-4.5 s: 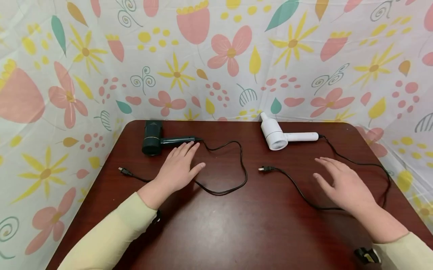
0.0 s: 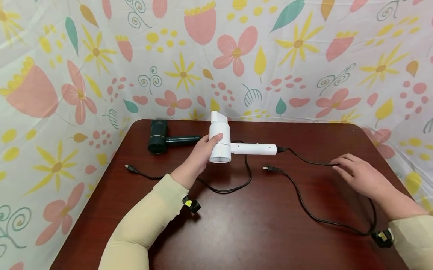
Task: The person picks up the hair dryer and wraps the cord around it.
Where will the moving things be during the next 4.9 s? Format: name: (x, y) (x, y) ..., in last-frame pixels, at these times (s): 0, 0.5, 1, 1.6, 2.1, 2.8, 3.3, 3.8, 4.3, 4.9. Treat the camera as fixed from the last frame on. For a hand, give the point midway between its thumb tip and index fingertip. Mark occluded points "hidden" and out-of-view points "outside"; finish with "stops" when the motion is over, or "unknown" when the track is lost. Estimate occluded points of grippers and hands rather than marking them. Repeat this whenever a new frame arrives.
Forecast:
white hair dryer with black cord: (223, 145) (220, 143) (225, 143) (235, 149) (241, 152) (248, 157) (248, 164) (246, 165) (244, 166) (240, 161)
left hand: (226, 134) (222, 133) (227, 133) (237, 137) (244, 142) (251, 148) (255, 152) (253, 155) (252, 157) (245, 151)
right hand: (339, 168) (342, 164) (322, 171) (286, 170) (275, 170) (270, 170) (271, 166) (276, 161) (278, 163) (280, 168)

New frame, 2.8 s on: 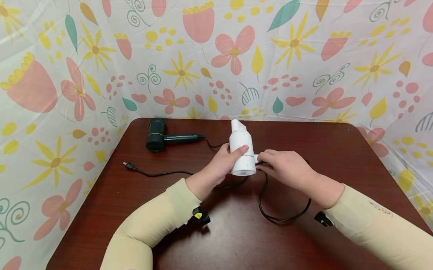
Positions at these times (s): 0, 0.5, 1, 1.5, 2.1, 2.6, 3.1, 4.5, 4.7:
white hair dryer with black cord: (245, 154) (245, 161) (243, 162) (241, 163) (237, 158) (231, 149) (228, 146) stops
left hand: (248, 145) (252, 149) (249, 153) (248, 154) (242, 149) (234, 140) (231, 138) stops
right hand: (266, 167) (267, 163) (272, 158) (274, 160) (276, 165) (273, 169) (271, 179) (260, 185) (258, 184)

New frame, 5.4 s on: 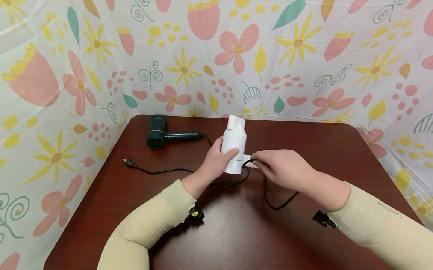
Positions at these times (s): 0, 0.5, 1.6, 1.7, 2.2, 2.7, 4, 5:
white hair dryer with black cord: (236, 153) (237, 157) (236, 159) (236, 159) (231, 158) (230, 154) (219, 141) (221, 145)
left hand: (241, 142) (244, 145) (243, 148) (243, 148) (238, 147) (234, 144) (222, 132) (227, 135)
right hand: (260, 163) (265, 155) (280, 144) (280, 143) (286, 141) (285, 149) (278, 183) (278, 159)

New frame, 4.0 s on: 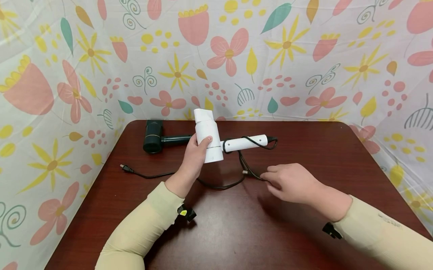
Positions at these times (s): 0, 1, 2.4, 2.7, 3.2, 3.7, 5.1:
white hair dryer with black cord: (213, 143) (215, 146) (221, 156) (220, 156) (219, 155) (218, 154) (217, 149)
left hand: (216, 134) (220, 137) (226, 146) (226, 145) (224, 144) (223, 144) (221, 140)
right hand: (271, 182) (269, 159) (268, 143) (267, 139) (265, 135) (264, 133) (263, 159)

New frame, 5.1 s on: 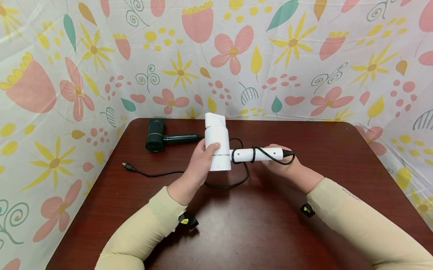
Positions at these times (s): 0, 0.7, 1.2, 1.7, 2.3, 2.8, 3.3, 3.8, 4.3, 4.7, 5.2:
white hair dryer with black cord: (221, 149) (218, 147) (216, 147) (216, 148) (218, 152) (217, 156) (217, 159) (219, 160) (220, 158) (222, 155) (221, 150)
left hand: (225, 140) (221, 137) (219, 138) (220, 139) (223, 142) (222, 145) (222, 148) (223, 150) (224, 148) (224, 146) (224, 141)
right hand: (267, 160) (266, 169) (271, 175) (276, 171) (278, 164) (275, 160) (281, 149) (286, 138) (281, 143) (275, 155) (266, 169)

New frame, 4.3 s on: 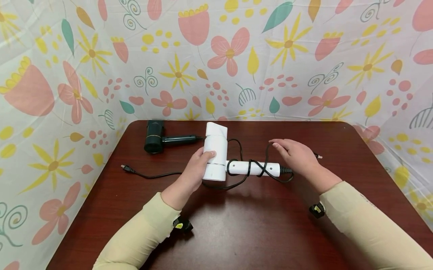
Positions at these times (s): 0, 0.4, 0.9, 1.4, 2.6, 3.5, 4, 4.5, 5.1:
white hair dryer with black cord: (218, 159) (219, 156) (218, 151) (219, 150) (224, 155) (229, 165) (228, 163) (228, 156) (228, 153)
left hand: (222, 149) (221, 146) (221, 142) (223, 141) (229, 144) (236, 153) (233, 151) (231, 146) (231, 143)
right hand: (278, 143) (273, 155) (264, 169) (261, 180) (256, 171) (260, 162) (262, 159) unknown

